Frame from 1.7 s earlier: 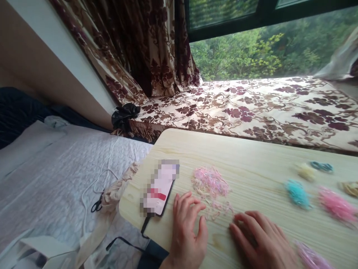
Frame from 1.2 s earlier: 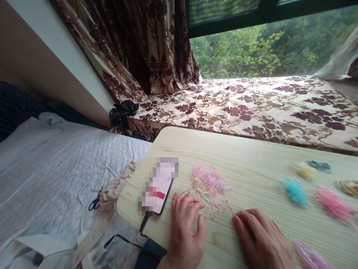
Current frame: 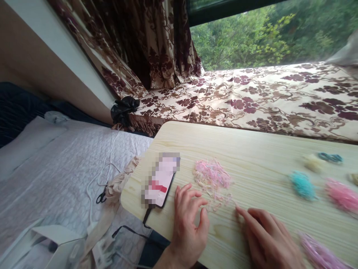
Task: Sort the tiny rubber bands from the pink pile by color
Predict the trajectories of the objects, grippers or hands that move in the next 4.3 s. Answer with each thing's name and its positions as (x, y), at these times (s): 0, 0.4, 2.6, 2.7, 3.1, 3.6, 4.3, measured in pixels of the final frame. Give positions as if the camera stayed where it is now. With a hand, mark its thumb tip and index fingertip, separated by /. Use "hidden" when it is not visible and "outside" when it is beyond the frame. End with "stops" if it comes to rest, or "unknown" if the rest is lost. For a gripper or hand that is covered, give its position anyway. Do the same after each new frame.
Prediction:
light purple rubber band: (235, 205) (239, 204) outside outside outside hidden hidden
right hand: (245, 225)/(237, 209) (251, 227)/(242, 209) outside outside outside (265, 234)/(251, 218) (242, 210)/(228, 199)

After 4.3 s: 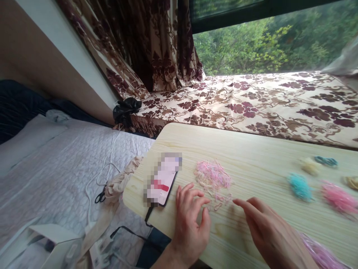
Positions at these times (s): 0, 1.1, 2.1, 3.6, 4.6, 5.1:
pale pink-purple rubber band: hidden hidden hidden (208, 192) (211, 190) (238, 205)
right hand: (242, 209)/(228, 199) (243, 210)/(231, 197) (226, 204)/(220, 201) (216, 195)/(220, 203) (217, 194)/(221, 202) (248, 211)/(253, 220)

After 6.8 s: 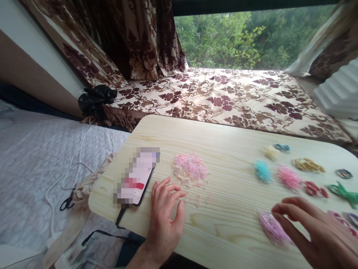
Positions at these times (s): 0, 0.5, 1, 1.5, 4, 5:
pale pink-purple rubber band: (271, 212) (310, 238) hidden hidden hidden hidden
pink rubber band: (198, 200) (198, 200) (198, 200) (198, 200) hidden (306, 218)
right hand: (272, 218)/(274, 216) (302, 231)/(297, 229) (225, 210)/(213, 195) (207, 187)/(198, 184) unknown

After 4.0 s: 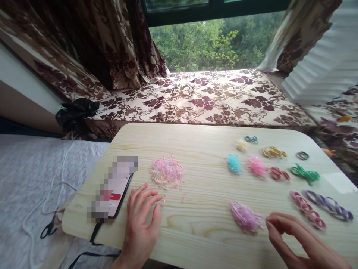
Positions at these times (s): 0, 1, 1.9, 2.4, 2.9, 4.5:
pink rubber band: hidden (269, 200) (269, 178) hidden hidden hidden

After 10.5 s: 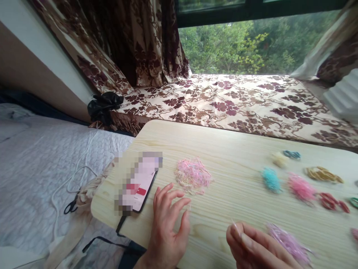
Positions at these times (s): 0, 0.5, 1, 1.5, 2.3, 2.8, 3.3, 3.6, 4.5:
thin lilac rubber band: hidden hidden (319, 258) (314, 254) (311, 254) hidden hidden hidden hidden
left hand: (181, 210)/(191, 202) (182, 209)/(191, 202) (183, 208)/(191, 202) (185, 208)/(192, 202) (184, 210)/(192, 204) (179, 207)/(187, 200) (172, 207)/(181, 193) (172, 208)/(177, 192) (183, 210)/(181, 197)

